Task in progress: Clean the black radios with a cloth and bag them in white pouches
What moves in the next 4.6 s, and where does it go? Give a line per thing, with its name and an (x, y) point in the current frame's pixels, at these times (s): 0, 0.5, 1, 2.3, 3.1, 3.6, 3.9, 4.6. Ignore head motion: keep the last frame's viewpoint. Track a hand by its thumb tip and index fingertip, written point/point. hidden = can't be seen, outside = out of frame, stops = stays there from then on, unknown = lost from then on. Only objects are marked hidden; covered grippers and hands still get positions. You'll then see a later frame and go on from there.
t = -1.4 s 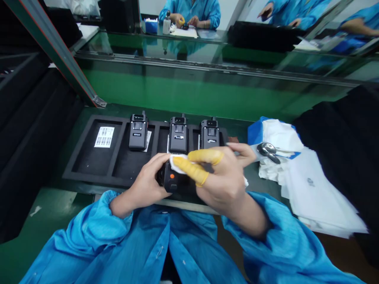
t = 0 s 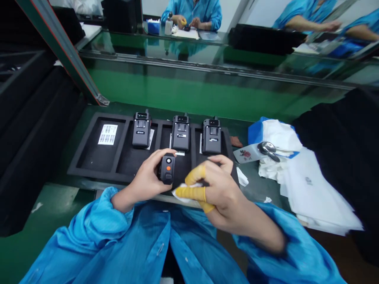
black radio: (168, 169) (170, 175) (164, 174) (107, 123) stops
black radio: (141, 129) (141, 129) (141, 129) (141, 129) (150, 164) stops
small white cloth: (182, 193) (170, 163) (195, 159) (267, 145) (152, 155) stops
left hand: (170, 179)/(176, 154) (171, 180)/(179, 157) (168, 179)/(170, 150) (151, 136)/(145, 112) (152, 173)/(161, 150) stops
right hand: (196, 183)/(171, 187) (188, 165)/(167, 163) (209, 167)/(195, 163) (283, 153)/(269, 148) (174, 157)/(143, 153) (171, 156)/(145, 157) (170, 156)/(151, 160) (169, 157)/(150, 158)

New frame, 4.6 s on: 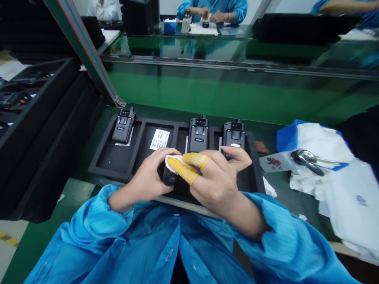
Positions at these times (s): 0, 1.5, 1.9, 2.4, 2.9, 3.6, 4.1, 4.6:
black radio: (170, 173) (159, 131) stops
black radio: (198, 135) (198, 135) (198, 135) (201, 150) (195, 173) (195, 171) (197, 174) (198, 176)
small white cloth: (171, 163) (211, 172) (213, 173) (234, 163) (203, 165) (208, 164) (209, 173) (203, 165)
left hand: (168, 179)/(180, 157) (170, 124)/(159, 110) (213, 140)/(201, 111) (197, 169)/(206, 139) (197, 182)/(206, 158) (194, 181)/(207, 158) (194, 183)/(208, 162) (194, 183)/(210, 164)
right hand: (188, 164)/(167, 164) (226, 182)/(211, 177) (227, 183)/(215, 182) (240, 169)/(230, 161) (223, 172)/(197, 158) (228, 170)/(199, 163) (232, 176)/(201, 170) (228, 171)/(197, 160)

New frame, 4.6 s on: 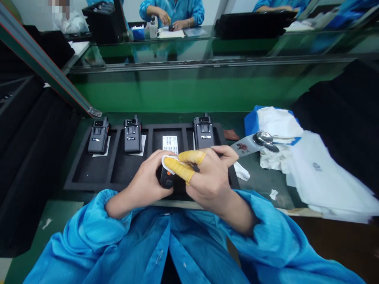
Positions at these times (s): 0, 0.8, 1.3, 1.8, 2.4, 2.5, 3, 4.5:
black radio: (168, 174) (165, 138) (168, 134) stops
black radio: (204, 133) (204, 133) (204, 133) (196, 143) (206, 164) (207, 167) (207, 167) (207, 162)
small white cloth: (168, 163) (208, 162) (212, 163) (233, 157) (216, 155) (217, 158) (219, 160) (223, 161)
left hand: (169, 181)/(178, 160) (176, 128)/(162, 111) (222, 137)/(213, 107) (202, 159)/(205, 115) (209, 172)/(225, 150) (209, 174)/(226, 151) (209, 173)/(228, 151) (207, 171)/(223, 148)
right hand: (191, 164)/(160, 159) (222, 172)/(207, 167) (223, 171)/(210, 165) (238, 163)/(229, 156) (240, 165)/(214, 156) (242, 166)/(214, 158) (246, 167)/(218, 164) (247, 162)/(220, 154)

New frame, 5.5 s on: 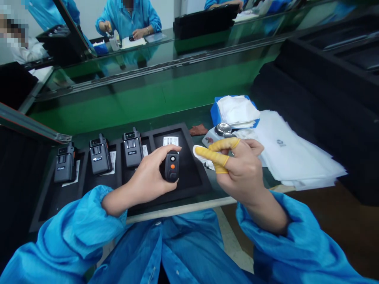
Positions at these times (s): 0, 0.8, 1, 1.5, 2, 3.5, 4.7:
black radio: (172, 166) (171, 146) (169, 140) stops
small white cloth: (200, 155) (228, 126) (213, 123) (166, 128) (173, 128) (182, 127) (179, 126)
left hand: (172, 176)/(180, 151) (177, 136)/(164, 118) (180, 184)/(175, 156) (181, 196)/(176, 162) (181, 192)/(178, 163) (180, 191)/(179, 163) (178, 181)/(176, 160)
right hand: (215, 154)/(197, 154) (244, 131)/(229, 129) (224, 128)/(210, 125) (176, 126)/(174, 133) (181, 129)/(180, 139) (189, 131)/(187, 141) (188, 126)/(184, 136)

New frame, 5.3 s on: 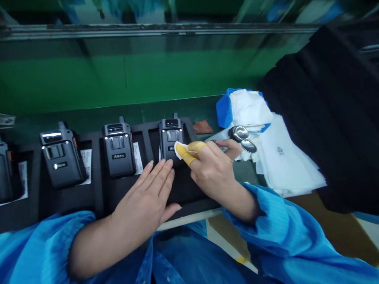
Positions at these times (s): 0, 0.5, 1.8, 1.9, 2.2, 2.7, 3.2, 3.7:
small white cloth: (179, 150) (207, 139) (117, 133) (127, 131) (117, 129) (140, 121) (136, 129) (126, 126)
left hand: (181, 199)/(173, 170) (178, 200)/(173, 170) (137, 207)/(131, 178) (134, 205)/(131, 178) (131, 204)/(131, 179) stops
right hand: (192, 152)/(187, 162) (223, 145)/(215, 155) (126, 131)/(131, 141) (135, 130)/(140, 140) (123, 127)/(132, 138) (146, 124)/(149, 134) (147, 129)/(149, 140) (134, 125)/(140, 135)

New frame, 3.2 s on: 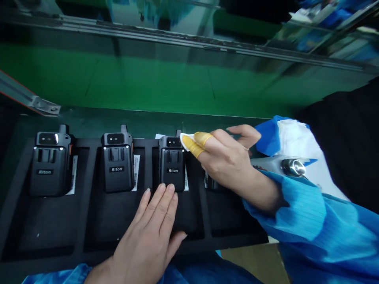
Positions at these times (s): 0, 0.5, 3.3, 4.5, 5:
small white cloth: (185, 141) (179, 138) (228, 136) (128, 128) (138, 127)
left hand: (180, 225)/(177, 196) (180, 225)/(178, 196) (185, 275)/(166, 235) (135, 221)/(132, 193) (136, 220)/(132, 193)
right hand: (200, 145)/(196, 156) (194, 141)/(190, 149) (237, 136)/(235, 135) (132, 129)/(136, 135) (144, 125)/(148, 135)

